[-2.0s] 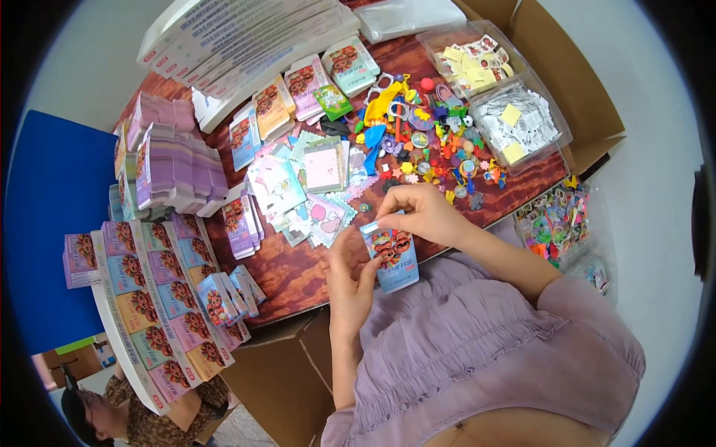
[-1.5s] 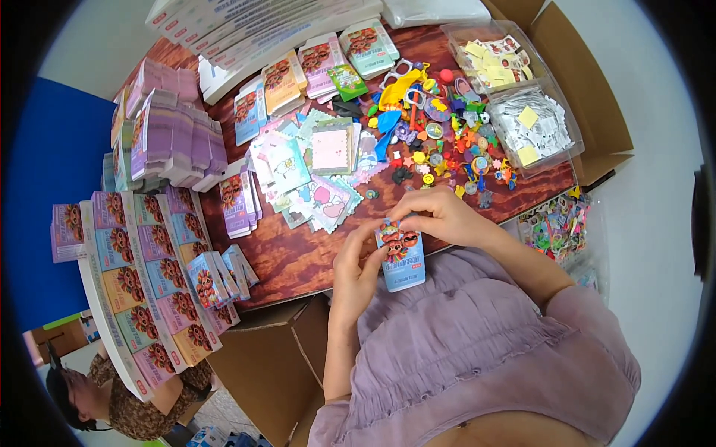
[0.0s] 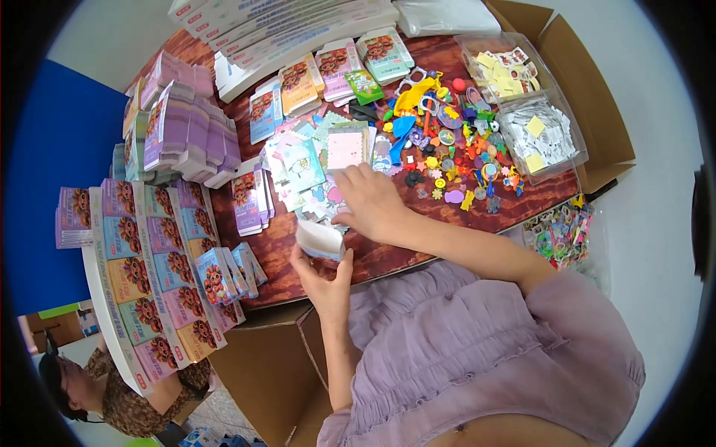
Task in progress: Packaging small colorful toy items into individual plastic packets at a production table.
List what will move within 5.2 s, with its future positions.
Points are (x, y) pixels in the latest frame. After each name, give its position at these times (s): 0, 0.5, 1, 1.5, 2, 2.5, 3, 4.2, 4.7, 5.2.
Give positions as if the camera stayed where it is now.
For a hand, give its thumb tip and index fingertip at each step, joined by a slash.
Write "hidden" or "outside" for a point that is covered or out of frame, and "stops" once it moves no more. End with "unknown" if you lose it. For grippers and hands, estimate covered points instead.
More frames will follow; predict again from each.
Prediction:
small blue cartoon box: (321, 240) (335, 234) (365, 236) (359, 227) (364, 224) (362, 228) (361, 230) (383, 234) (400, 233) (408, 236)
pink patterned card packet: (332, 199) (353, 178) (396, 222) (376, 210) hidden hidden hidden hidden hidden hidden
white plastic ring toy: (428, 105) (428, 105) (428, 105) (428, 105) (428, 105) (428, 105) (429, 116) (400, 209) hidden hidden
left hand: (350, 254)/(300, 235) (350, 251)/(313, 231) (376, 254)/(345, 220) (381, 246)/(343, 215) (380, 247)/(341, 218) (380, 251)/(340, 220) (378, 252)/(340, 223) (399, 246)/(362, 221) (412, 246)/(381, 218) (417, 248)/(393, 214)
right hand: (341, 214)/(339, 184) (360, 169)/(369, 171) (380, 212)/(392, 202) (381, 218)/(382, 200) (450, 104)/(453, 103) (456, 88)/(458, 93) (433, 107)/(428, 107) (408, 208)/(402, 195) (420, 227)/(417, 213) (424, 227)/(416, 210)

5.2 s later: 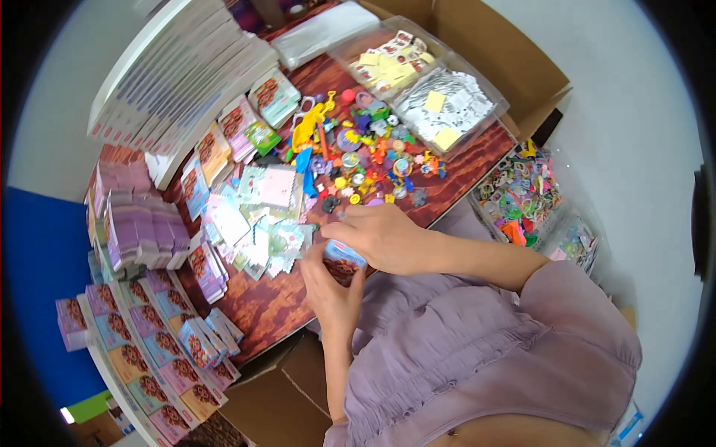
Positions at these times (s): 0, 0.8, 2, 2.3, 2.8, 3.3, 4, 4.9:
small blue cartoon box: (343, 258) (351, 239) (350, 238) (353, 237) (350, 239) (342, 247) (332, 258) (338, 262)
yellow-backed square sticker: (434, 102) (434, 102) (434, 102) (436, 99) (423, 128) (339, 235) (320, 248) (326, 251)
left hand: (359, 266)/(319, 244) (369, 256)/(329, 230) (362, 258)/(326, 232) (364, 257)/(330, 230) (365, 256)/(326, 230) (360, 257)/(316, 238) (352, 260)/(304, 249) (368, 261)/(316, 253)
right hand: (349, 247)/(334, 234) (428, 132)/(429, 122) (476, 85)/(477, 84) (439, 108)/(442, 106) (434, 119)/(434, 117) (346, 231)/(347, 226) (344, 247)/(328, 231) (349, 259)/(348, 250)

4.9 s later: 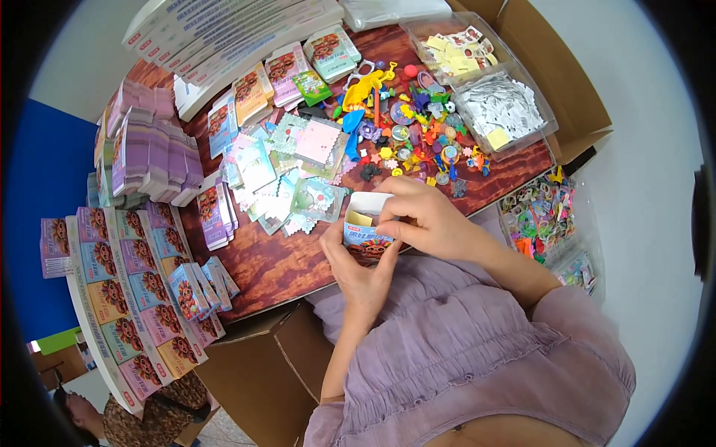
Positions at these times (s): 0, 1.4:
small blue cartoon box: (367, 235) (392, 248)
left hand: (394, 241)/(344, 220) (380, 252)/(355, 222)

